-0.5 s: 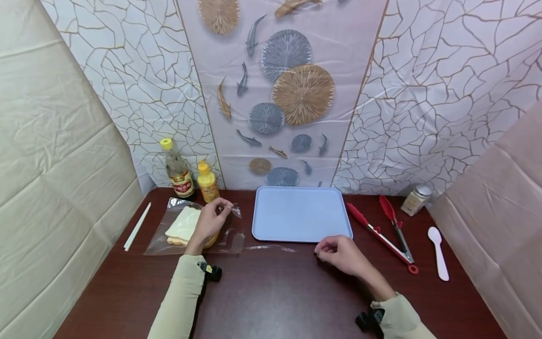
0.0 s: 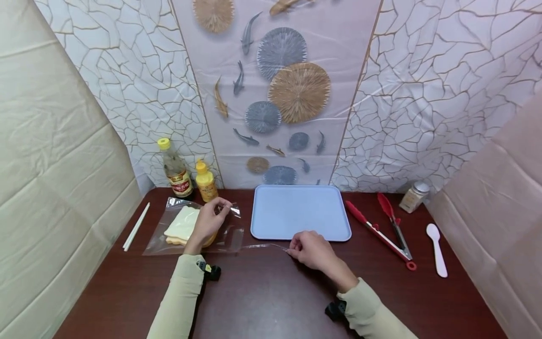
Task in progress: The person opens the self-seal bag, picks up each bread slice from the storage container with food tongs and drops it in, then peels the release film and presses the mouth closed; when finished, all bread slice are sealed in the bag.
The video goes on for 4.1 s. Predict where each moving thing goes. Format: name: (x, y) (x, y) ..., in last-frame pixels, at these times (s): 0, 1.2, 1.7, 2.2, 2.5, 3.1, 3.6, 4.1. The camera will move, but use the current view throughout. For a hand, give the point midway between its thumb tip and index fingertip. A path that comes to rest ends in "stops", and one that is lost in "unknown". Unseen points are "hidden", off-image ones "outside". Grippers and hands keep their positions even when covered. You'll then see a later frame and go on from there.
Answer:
clear self-seal bag with bread slices: (190, 230) (188, 230) (207, 218) (211, 214) (221, 214) (290, 212) (285, 217) (287, 208)
thin clear release film strip: (273, 246) (290, 259) stops
left hand: (237, 205) (232, 196) (223, 173) (215, 171) (211, 168) (251, 180) stops
right hand: (295, 251) (316, 251) (245, 245) (243, 227) (262, 208) (335, 176) (324, 184) (334, 180)

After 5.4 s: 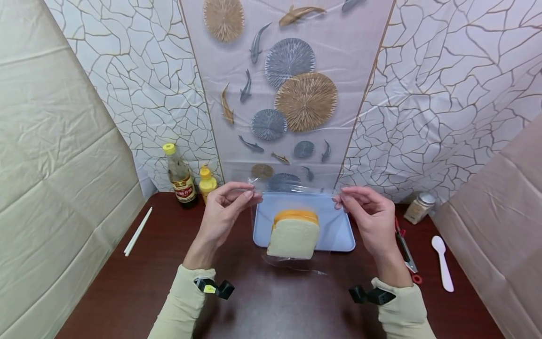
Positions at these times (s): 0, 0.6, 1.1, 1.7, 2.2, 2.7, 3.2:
clear self-seal bag with bread slices: (295, 227) (293, 231) (292, 227) (290, 229) (290, 227) (288, 226) (222, 231)
left hand: (258, 192) (255, 195) (256, 193) (261, 193) (262, 189) (255, 187) (190, 188)
right hand: (347, 195) (350, 199) (350, 203) (352, 208) (346, 202) (338, 198) (266, 199)

